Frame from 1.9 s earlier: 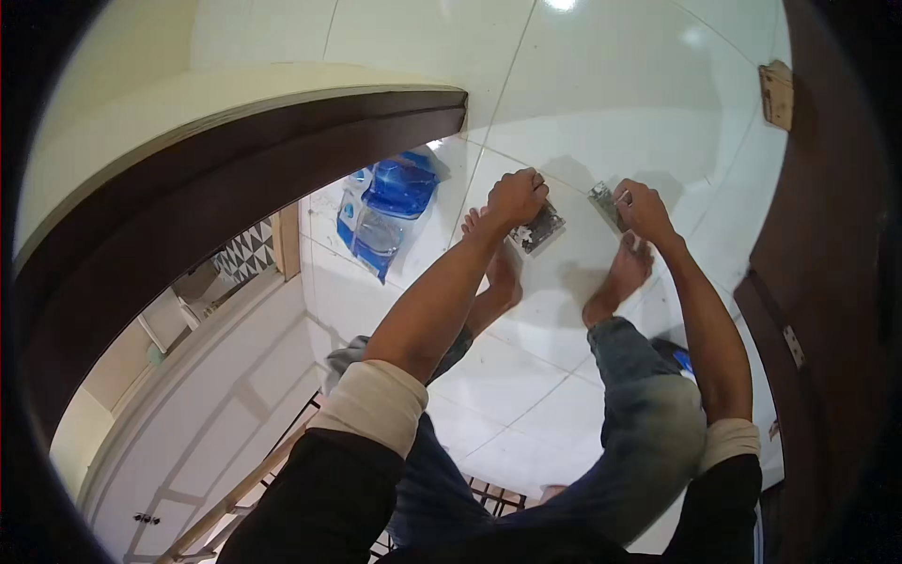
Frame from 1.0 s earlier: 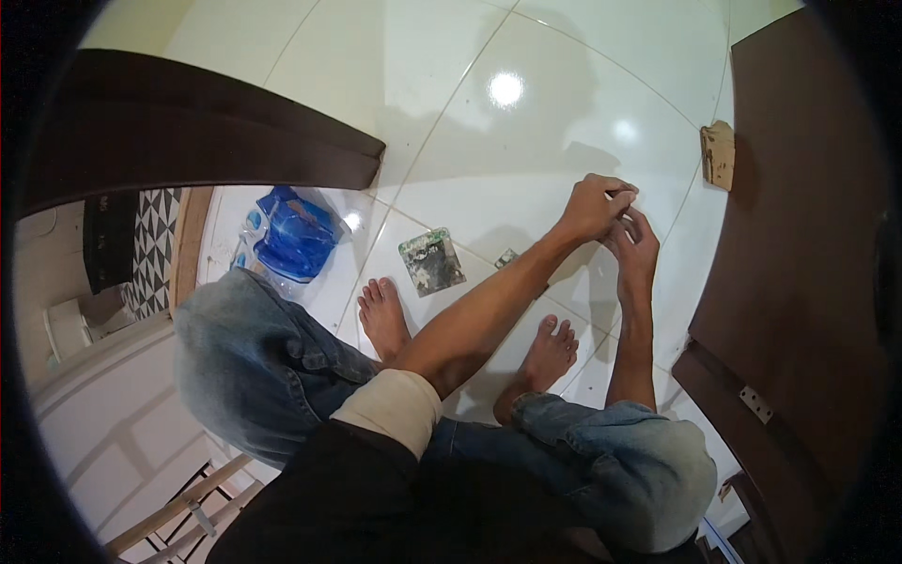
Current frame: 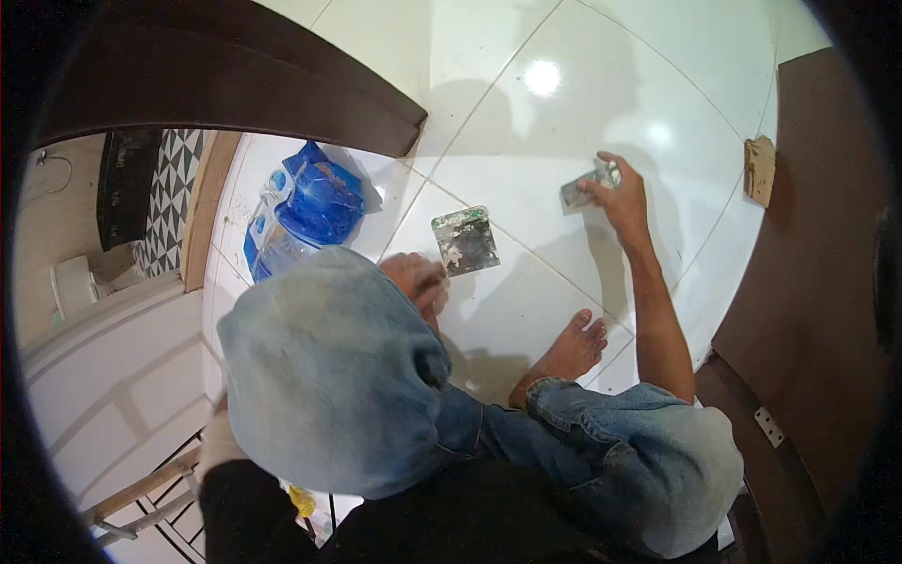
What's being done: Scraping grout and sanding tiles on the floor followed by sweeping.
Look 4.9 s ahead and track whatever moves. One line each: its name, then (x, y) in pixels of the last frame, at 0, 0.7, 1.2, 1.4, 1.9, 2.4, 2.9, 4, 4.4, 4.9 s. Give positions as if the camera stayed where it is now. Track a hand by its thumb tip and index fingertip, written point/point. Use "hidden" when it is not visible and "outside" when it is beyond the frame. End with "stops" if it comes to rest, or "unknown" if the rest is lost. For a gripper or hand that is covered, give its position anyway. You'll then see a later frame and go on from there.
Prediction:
wide square metal scraper: (465, 241) (465, 241) (467, 253) (489, 249) (513, 193) (497, 130) (503, 123) (521, 112) (521, 105) (504, 190)
narrow metal scraper: (589, 188) (510, 150) (546, 221) stops
left hand: (437, 290)/(438, 275) (449, 278)/(441, 269) (462, 249)/(447, 222) (474, 247)/(471, 225) (435, 273)/(437, 257) (443, 273)/(441, 258) (440, 273)/(439, 260) (435, 272)/(437, 261) (437, 268)/(439, 257) (429, 273)/(430, 262)
right hand: (586, 179)/(601, 159) (517, 142)/(535, 131) (543, 226)/(562, 194) (508, 253)/(511, 197) (520, 203)/(516, 186) (509, 127)/(497, 114) (514, 115)/(494, 114) (532, 126)/(534, 126) (530, 123)/(532, 121) (513, 187)/(512, 171)

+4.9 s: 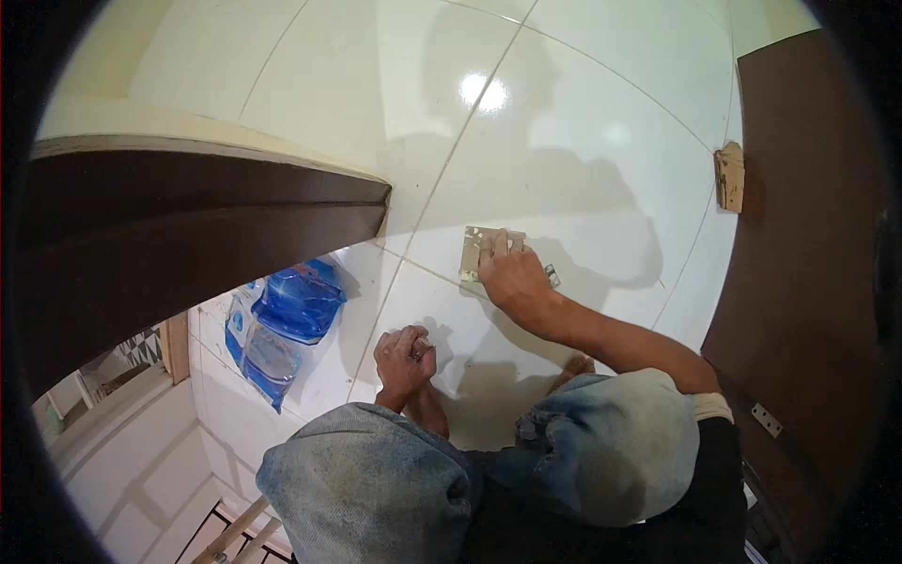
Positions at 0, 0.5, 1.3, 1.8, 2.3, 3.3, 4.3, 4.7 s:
wide square metal scraper: (489, 255) (559, 166) (682, 274) (694, 245) (719, 258) (676, 326) (684, 329) (697, 312)
left hand: (424, 345)/(423, 336) (436, 338)/(438, 328) (421, 336)/(423, 325) (411, 335)/(412, 325) (419, 334)/(420, 325) (411, 335)/(414, 323) (405, 329)/(407, 322) (413, 334)/(415, 324)
right hand: (497, 250)/(494, 233) (557, 195)/(555, 183) (694, 295)/(690, 277) (704, 252)/(702, 251) (730, 263)/(726, 253) (681, 342)/(683, 325) (689, 348)/(689, 328) (698, 325)/(701, 310)

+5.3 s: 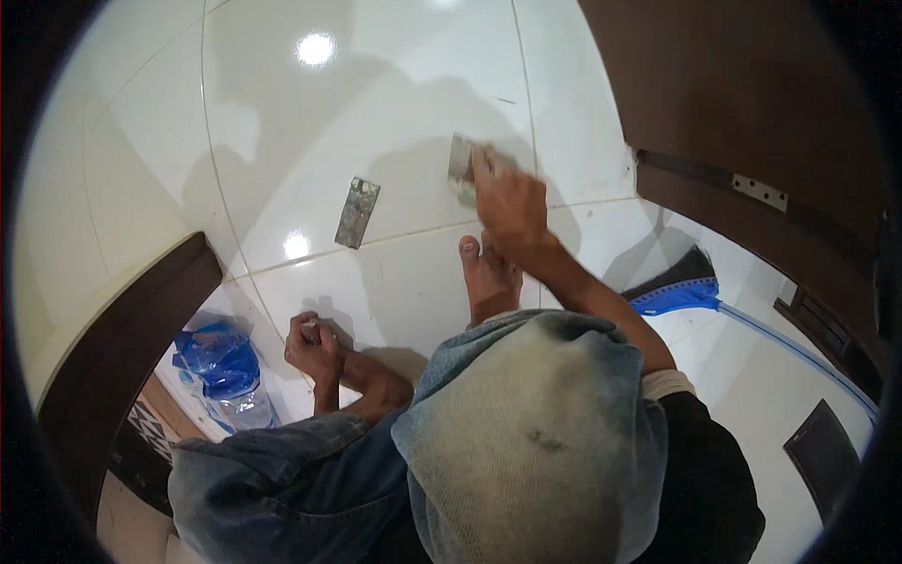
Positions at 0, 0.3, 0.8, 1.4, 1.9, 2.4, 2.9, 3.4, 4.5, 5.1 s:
wide square metal scraper: (471, 162) (477, 122) (412, 212) (402, 231) stops
folded reddish-brown sandpaper: hidden hidden (310, 261) (352, 153) (512, 118) (540, 133) (583, 133) (588, 153) (570, 59) (587, 48)
left hand: (318, 324)/(313, 315) (302, 309)/(305, 311) (294, 232)/(319, 223) (354, 147)/(350, 128) (536, 118)/(523, 100) (563, 133)/(541, 124) (413, 60)/(386, 30) (388, 72)/(362, 40) (389, 72)/(369, 41) (397, 69)/(375, 38)
right hand: (481, 185)/(481, 149) (492, 137)/(489, 109) (422, 201)/(418, 184) (369, 216)/(381, 133) (514, 131)/(499, 100) (550, 155)/(560, 130) (551, 166)/(570, 124) (549, 168)/(558, 129) (526, 71)/(557, 34) (534, 73)/(572, 33)

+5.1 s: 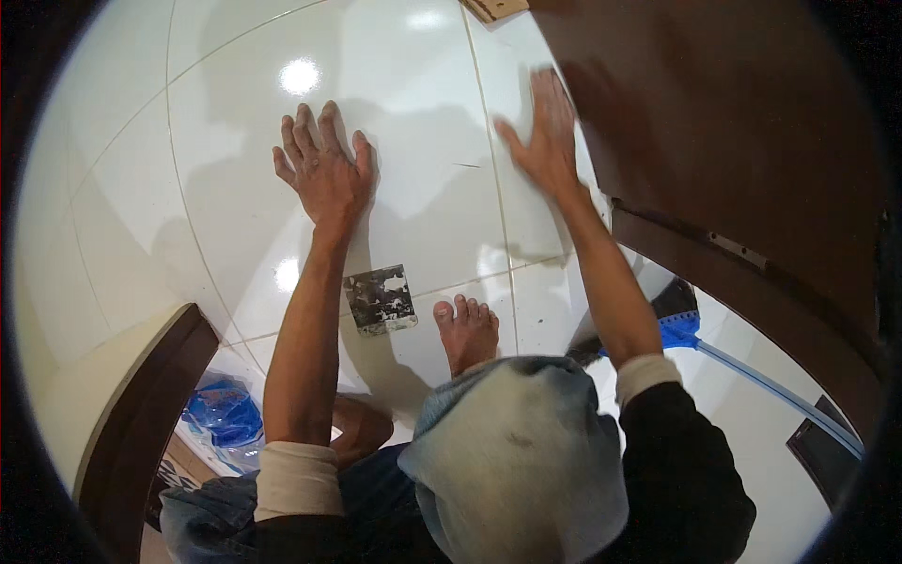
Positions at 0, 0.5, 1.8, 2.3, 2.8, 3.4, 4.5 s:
folded reddish-brown sandpaper: (554, 90) (501, 91) (518, 160) (557, 243) (598, 215) (585, 179) (576, 240)
right hand: (498, 123)/(537, 74) (461, 127)/(494, 69) (481, 200)/(518, 141) (506, 275)/(554, 229) (527, 251)/(575, 206) (526, 213)/(565, 165) (516, 276)/(568, 234)

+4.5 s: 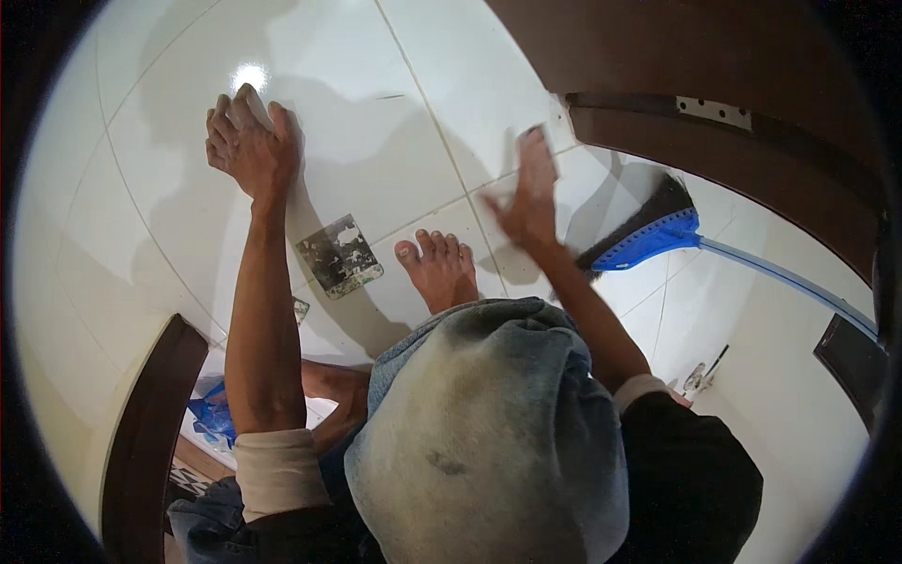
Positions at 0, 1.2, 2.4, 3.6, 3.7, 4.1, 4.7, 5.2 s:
folded reddish-brown sandpaper: (540, 151) (532, 114) (422, 138) (490, 50) (426, 91) (442, 28) (471, 76) (564, 128)
left hand: (274, 103)/(247, 84) (280, 106)/(251, 85) (281, 117)/(252, 95) (283, 113)/(258, 91) (278, 122)/(253, 99) (277, 123)/(252, 102) (274, 121)/(250, 99) (271, 116)/(247, 94)
right hand: (484, 203)/(528, 145) (467, 176)/(506, 113) (389, 196)/(398, 116) (416, 113)/(457, 48) (399, 165)/(418, 88) (400, 78)/(427, 9) (435, 139)/(457, 70) (498, 167)/(550, 116)

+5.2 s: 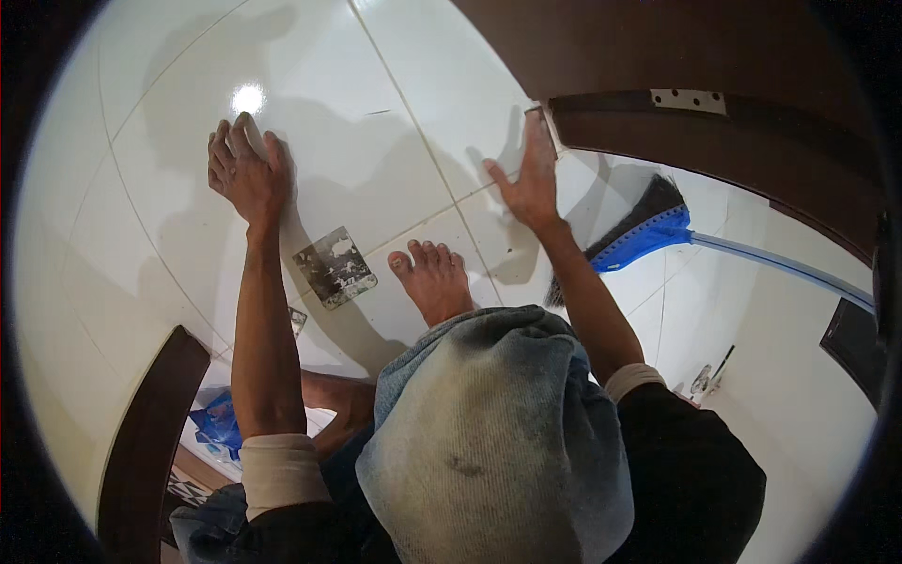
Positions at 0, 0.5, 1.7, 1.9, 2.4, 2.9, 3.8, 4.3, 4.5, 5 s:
wide square metal scraper: (334, 268) (334, 268) (339, 281) (351, 240) (511, 173) (522, 131) (517, 140) (524, 137) (522, 138) (527, 133)
folded reddish-brown sandpaper: (543, 133) (534, 173) (519, 217) stops
left hand: (265, 137)/(243, 117) (269, 143)/(246, 122) (329, 264)/(315, 245) (348, 213)/(340, 216) (386, 160)/(366, 130) (343, 161)/(323, 129) stops
right hand: (482, 177)/(528, 123) (483, 206)/(523, 150) (372, 272)/(362, 215) (380, 245)/(381, 198) (508, 185)/(510, 162) (513, 159)/(521, 141) (523, 149)/(523, 143) (535, 146)/(532, 143) (534, 156)/(526, 137) (535, 151)/(526, 134)

